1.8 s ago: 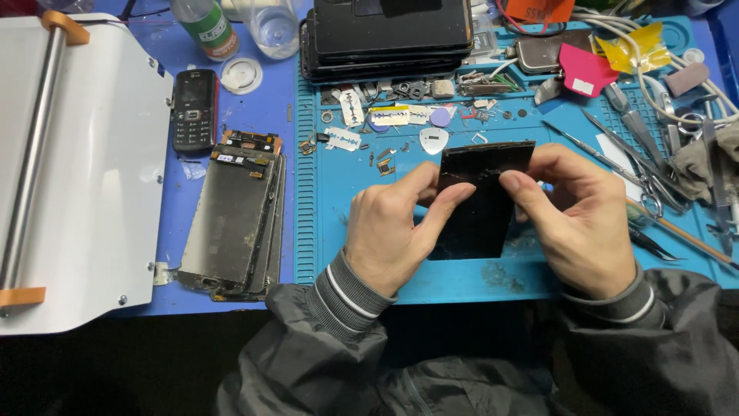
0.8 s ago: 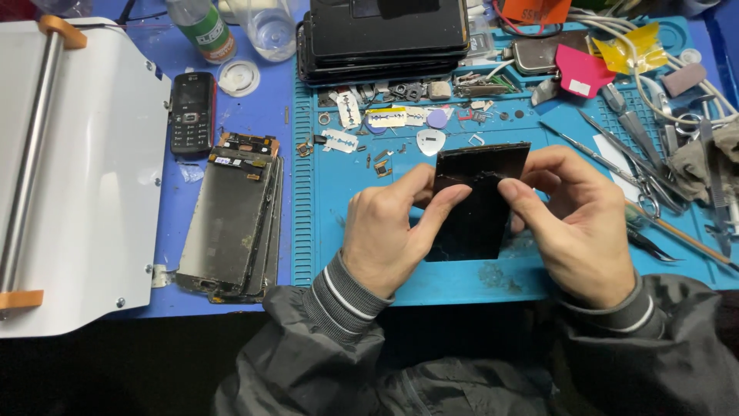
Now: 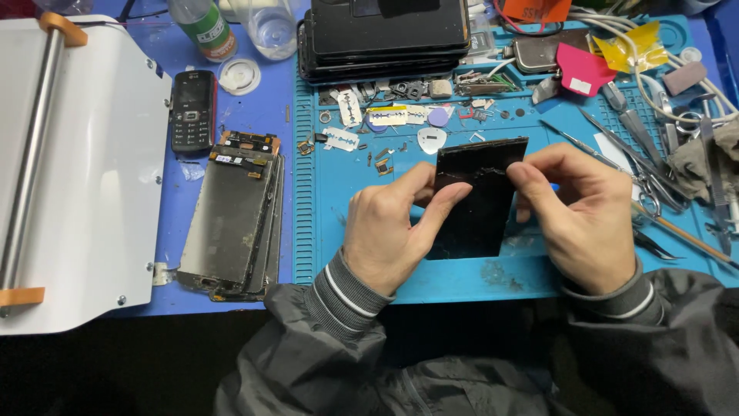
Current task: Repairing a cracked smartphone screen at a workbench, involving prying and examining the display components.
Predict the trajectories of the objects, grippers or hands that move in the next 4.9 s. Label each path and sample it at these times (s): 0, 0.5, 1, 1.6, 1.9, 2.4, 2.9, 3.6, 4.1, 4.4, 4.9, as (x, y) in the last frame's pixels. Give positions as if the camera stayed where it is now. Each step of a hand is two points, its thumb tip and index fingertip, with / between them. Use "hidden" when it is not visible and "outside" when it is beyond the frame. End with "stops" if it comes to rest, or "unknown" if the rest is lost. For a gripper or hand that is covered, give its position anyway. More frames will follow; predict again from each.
left hand: (463, 189)/(435, 200) (464, 192)/(430, 205) (468, 194)/(428, 205) (465, 192)/(442, 194) (467, 194)/(437, 201) (467, 193)/(436, 202) (464, 193)/(440, 197) (464, 193)/(433, 202) (466, 196)/(436, 202) (457, 192)/(454, 184) (459, 193)/(442, 199)
right hand: (514, 165)/(519, 184) (517, 164)/(518, 186) (533, 158)/(527, 201) (513, 174)/(515, 193) (510, 195)/(513, 188) (503, 191)/(509, 193) (504, 194)/(501, 187) (535, 170)/(513, 195) (534, 173)/(516, 203) (509, 198)/(510, 183) (489, 168)/(477, 153)

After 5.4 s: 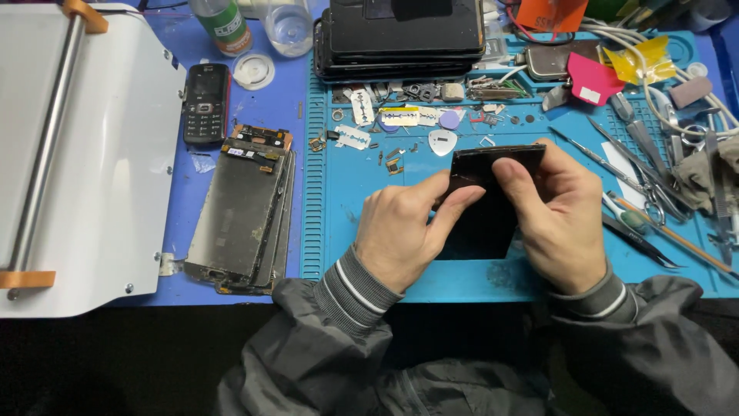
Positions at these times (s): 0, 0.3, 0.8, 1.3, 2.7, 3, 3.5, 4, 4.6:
left hand: (474, 196)/(462, 186) (478, 198)/(466, 189) (482, 202)/(451, 200) (477, 199)/(439, 208) (474, 198)/(438, 212) stops
right hand: (502, 164)/(495, 166) (500, 185)/(501, 158) (499, 191)/(496, 167) (503, 187)/(494, 160) (502, 178)/(493, 157) (532, 173)/(504, 169) (506, 195)/(492, 164) (507, 191)/(491, 160) (512, 189)/(519, 183)

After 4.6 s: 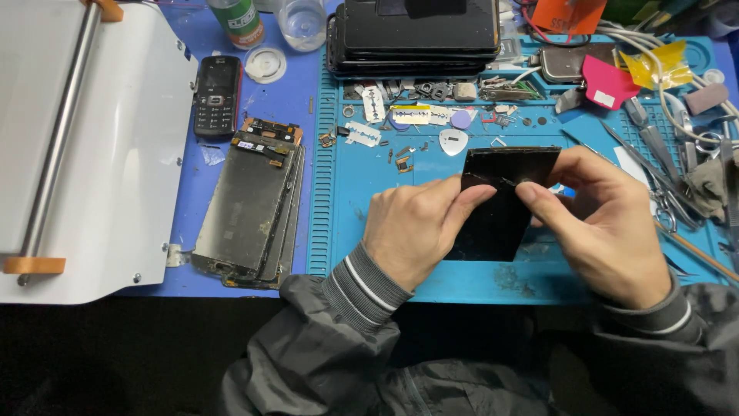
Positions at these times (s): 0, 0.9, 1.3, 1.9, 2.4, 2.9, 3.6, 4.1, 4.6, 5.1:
left hand: (486, 195)/(444, 211) (487, 195)/(446, 211) (489, 198)/(442, 216) (485, 197)/(439, 214) (488, 197)/(442, 214) (489, 197)/(442, 215) (487, 197)/(438, 219) (488, 197)/(442, 214) (490, 197)/(443, 215) (472, 198)/(479, 136)
right hand: (524, 189)/(531, 183) (521, 173)/(512, 162) (553, 175)/(541, 213) (527, 165)/(549, 205) (547, 181)/(534, 200) (522, 194)/(525, 194) (556, 165)/(542, 212) (523, 197)/(528, 193) (526, 193)/(531, 192) (524, 188)/(516, 179)

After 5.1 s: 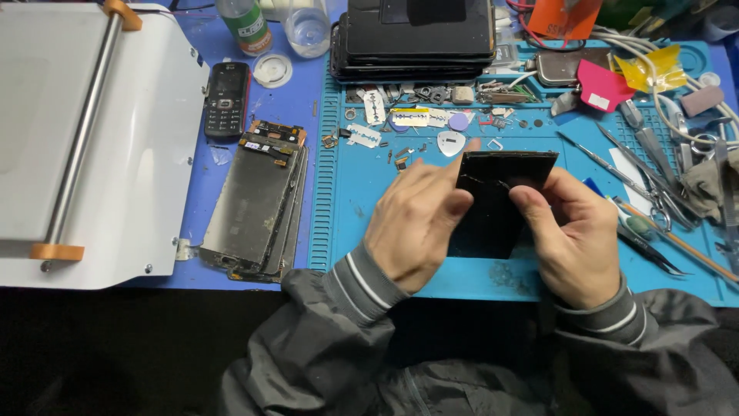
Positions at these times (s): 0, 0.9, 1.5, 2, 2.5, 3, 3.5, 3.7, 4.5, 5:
left hand: (466, 198)/(474, 139) (482, 197)/(483, 179) (482, 190)/(486, 171) (478, 185)/(484, 193) (472, 180)/(475, 187) (466, 176)/(469, 186) (473, 171)/(471, 182) (468, 183)/(469, 181) (473, 169)/(472, 181) (474, 167)/(477, 185)

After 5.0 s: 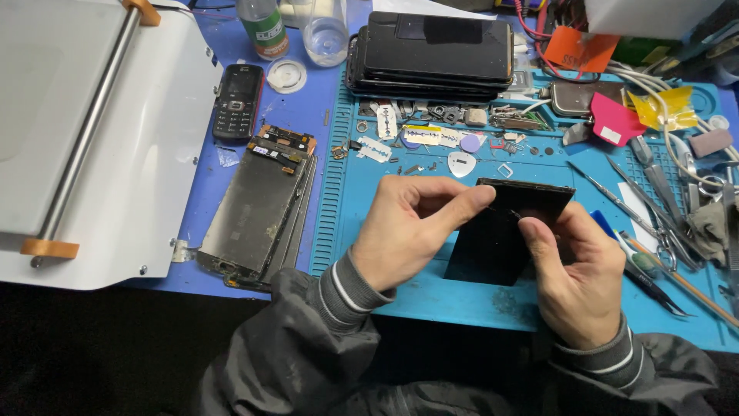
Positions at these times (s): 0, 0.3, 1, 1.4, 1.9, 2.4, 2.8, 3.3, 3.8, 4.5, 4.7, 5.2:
left hand: (488, 194)/(489, 211) (490, 211)/(486, 213) (492, 217)/(493, 209) (489, 218)/(492, 211) (487, 223)/(491, 217) (491, 213)/(477, 226) (496, 208)/(465, 229) (483, 194)/(482, 220) (494, 241)/(500, 210) (491, 201)/(472, 235) (482, 220)/(491, 220) (485, 214)/(476, 228)

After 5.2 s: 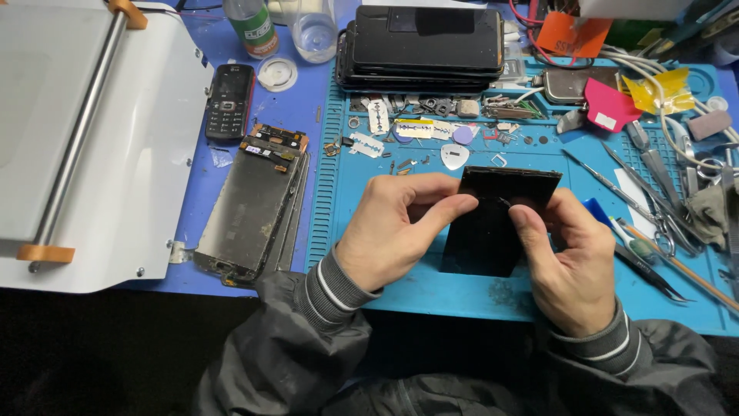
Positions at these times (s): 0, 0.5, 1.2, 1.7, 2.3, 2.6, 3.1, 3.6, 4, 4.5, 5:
left hand: (474, 201)/(465, 216) (475, 189)/(479, 208) (468, 204)/(470, 209) (471, 193)/(473, 203) (470, 202)/(469, 216) (464, 229)/(471, 210) (465, 217)/(468, 206) (467, 214)/(466, 212) (484, 201)/(470, 217) (492, 225)/(482, 206) (491, 212)/(473, 209)

